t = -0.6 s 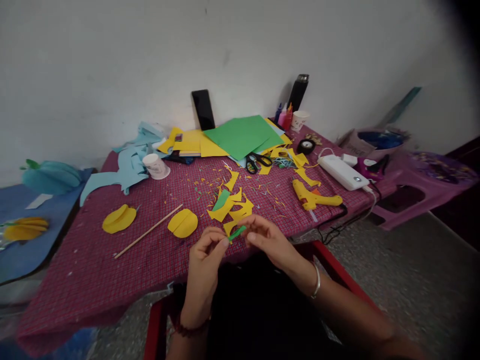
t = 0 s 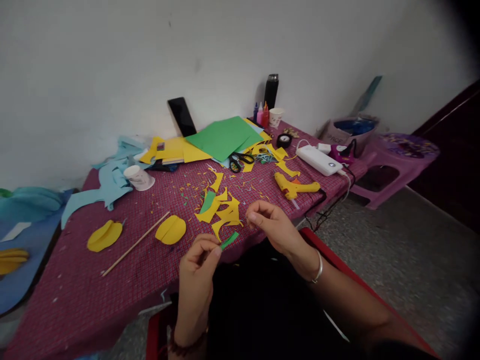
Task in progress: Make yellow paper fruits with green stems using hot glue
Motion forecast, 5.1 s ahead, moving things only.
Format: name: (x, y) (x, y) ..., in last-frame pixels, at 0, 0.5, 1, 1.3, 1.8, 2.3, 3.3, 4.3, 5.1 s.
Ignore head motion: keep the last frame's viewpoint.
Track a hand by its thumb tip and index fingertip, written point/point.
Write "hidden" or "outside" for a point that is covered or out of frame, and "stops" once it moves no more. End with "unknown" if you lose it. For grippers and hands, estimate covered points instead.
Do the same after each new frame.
small green paper strip: (229, 240) (235, 244) (225, 230) (219, 237) (208, 243) (207, 240) (205, 225) (209, 225) (204, 233)
black-handled scissors: (237, 160) (237, 160) (237, 160) (237, 160) (237, 160) (235, 164) (257, 214) (257, 204) (241, 206)
left hand: (219, 248)/(218, 255) (232, 255)/(231, 261) (215, 244)/(220, 247) (220, 243)/(224, 250) (210, 241)/(207, 244) (207, 240)/(207, 247) (211, 224)/(204, 229) (210, 221)/(206, 226) (205, 236)/(194, 228)
right hand: (244, 218)/(248, 222) (236, 234)/(242, 244) (238, 242)/(232, 248) (235, 250)/(228, 258) (230, 248)/(223, 253) (234, 167)/(234, 160) (268, 228)/(245, 215) (256, 217)/(240, 202) (248, 215)/(235, 197)

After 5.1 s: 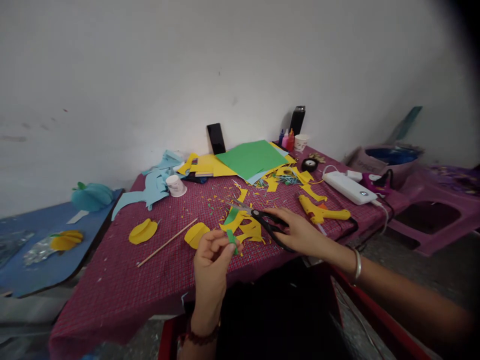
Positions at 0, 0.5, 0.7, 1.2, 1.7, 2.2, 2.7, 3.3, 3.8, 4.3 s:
small green paper strip: (233, 240) (229, 243) (231, 244) (234, 244) (237, 248) (242, 255) (245, 252) (243, 251) (253, 255) (254, 256)
black-handled scissors: (266, 222) (288, 258) (284, 266) (286, 274) (289, 274) (297, 279) (299, 281) stops
left hand: (233, 243)/(224, 234) (234, 242)/(229, 245) (236, 243)/(230, 246) (242, 245)/(237, 251) (242, 249)/(237, 254) (248, 255)/(243, 262) (249, 252)/(244, 257) (247, 251)/(242, 257) (257, 256)/(254, 261) (260, 257)/(255, 262)
right hand: (273, 232)/(262, 212) (288, 276)/(270, 240) (294, 288)/(271, 256) (297, 297)/(272, 269) (307, 289)/(288, 291) (316, 305)/(279, 280) (303, 307)/(275, 278) (296, 303)/(274, 277) (299, 301)/(274, 276) (294, 302)/(273, 275)

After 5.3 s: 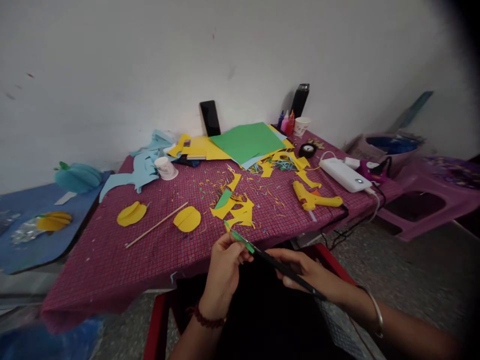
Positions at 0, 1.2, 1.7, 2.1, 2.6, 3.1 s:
small green paper strip: (242, 241) (241, 241) (216, 242) (218, 245) (257, 261) hidden
black-handled scissors: (281, 266) (281, 247) (274, 200) (269, 193) (274, 197) (274, 197)
left hand: (247, 244)/(244, 246) (246, 242)/(242, 244) (225, 242)/(220, 245) (225, 245)/(218, 250) (261, 259)/(251, 263) (256, 251)/(257, 260)
right hand: (280, 285)/(262, 256) (279, 259)/(269, 242) (281, 210)/(275, 197) (276, 201)/(272, 194) (258, 253)/(259, 252) (257, 250)/(258, 253)

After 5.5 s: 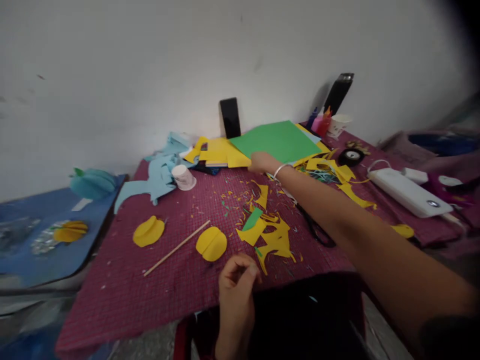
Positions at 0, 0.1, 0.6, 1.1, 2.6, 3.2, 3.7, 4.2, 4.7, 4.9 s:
small green paper strip: hidden hidden (272, 305) (292, 304) (298, 317) (300, 315) (307, 316) (301, 328) (303, 301) (302, 306)
short thin white stick: hidden hidden (297, 280) (314, 319) (302, 315) (302, 313) (307, 309) (311, 305) (315, 302) (316, 302)
left hand: (258, 265)/(256, 275) (254, 262)/(252, 271) (276, 290)/(274, 293) (296, 308)/(294, 308) (293, 309)/(281, 305) (304, 312)/(292, 297) (312, 327)/(302, 310) (299, 312)/(293, 311) (304, 298)/(302, 300) (302, 296)/(302, 303)

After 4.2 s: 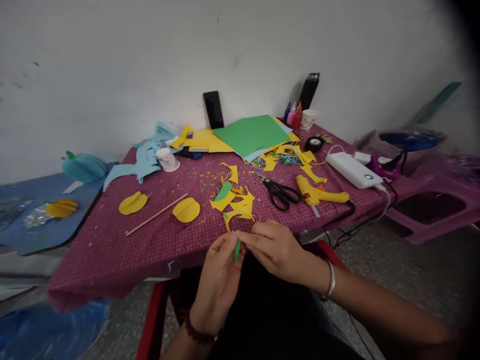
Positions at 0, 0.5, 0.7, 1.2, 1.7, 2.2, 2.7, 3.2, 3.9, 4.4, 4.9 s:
small green paper strip: (237, 250) (243, 236) (242, 239) (240, 249) (243, 251) (248, 253) (250, 259) (250, 259) (246, 254) stops
short thin white stick: (248, 237) (252, 236) (253, 236) (254, 237) (255, 238) (257, 240) (258, 242) (260, 244) (253, 242) (253, 239) (249, 239)
left hand: (235, 238)/(234, 241) (244, 233)/(244, 237) (245, 234)/(245, 241) (243, 233)/(244, 241) (242, 238)/(243, 247) (245, 243)/(249, 253) (246, 243)/(245, 254) (249, 246)/(246, 253) (249, 239)/(247, 245) (243, 237)/(242, 245) (250, 239)/(247, 246)
right hand: (249, 244)/(235, 236) (251, 238)/(244, 238) (253, 236)/(245, 239) (252, 240)/(243, 238) (252, 243)/(243, 242) (253, 241)/(254, 246) (254, 248)/(253, 252) (253, 246)/(253, 250) (255, 245)/(251, 248) (253, 241)/(244, 241) (256, 240)/(245, 240)

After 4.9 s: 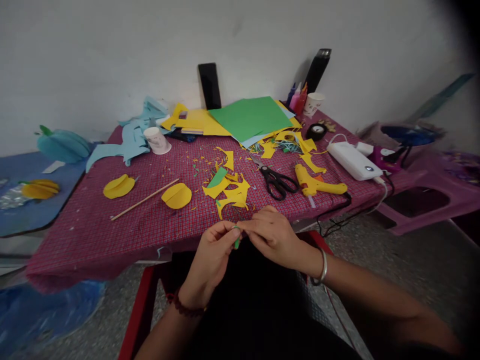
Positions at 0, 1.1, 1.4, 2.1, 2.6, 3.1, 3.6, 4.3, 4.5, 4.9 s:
small green paper strip: (238, 240) (237, 243) (237, 240) (234, 237) (235, 241) (237, 230) (239, 227) hidden hidden hidden
short thin white stick: (241, 228) (244, 232) (242, 229) (242, 230) (240, 233) (242, 227) (244, 225) (245, 228) (246, 230) (248, 236)
left hand: (242, 229)/(239, 235) (239, 232)/(239, 240) (238, 227)/(236, 236) (237, 231)/(240, 232) (239, 233)/(235, 232) (245, 236)/(241, 229) (245, 230)/(241, 234) (236, 225)/(237, 235) (240, 231)/(241, 240) (244, 238)/(241, 250)
right hand: (248, 230)/(237, 229) (249, 234)/(247, 239) (247, 233)/(245, 235) (245, 228)/(247, 242) (246, 235)/(246, 241) (249, 229)/(243, 224) (248, 228)/(247, 231) (247, 231)/(244, 234) (249, 229)/(252, 238) (252, 236)/(254, 243)

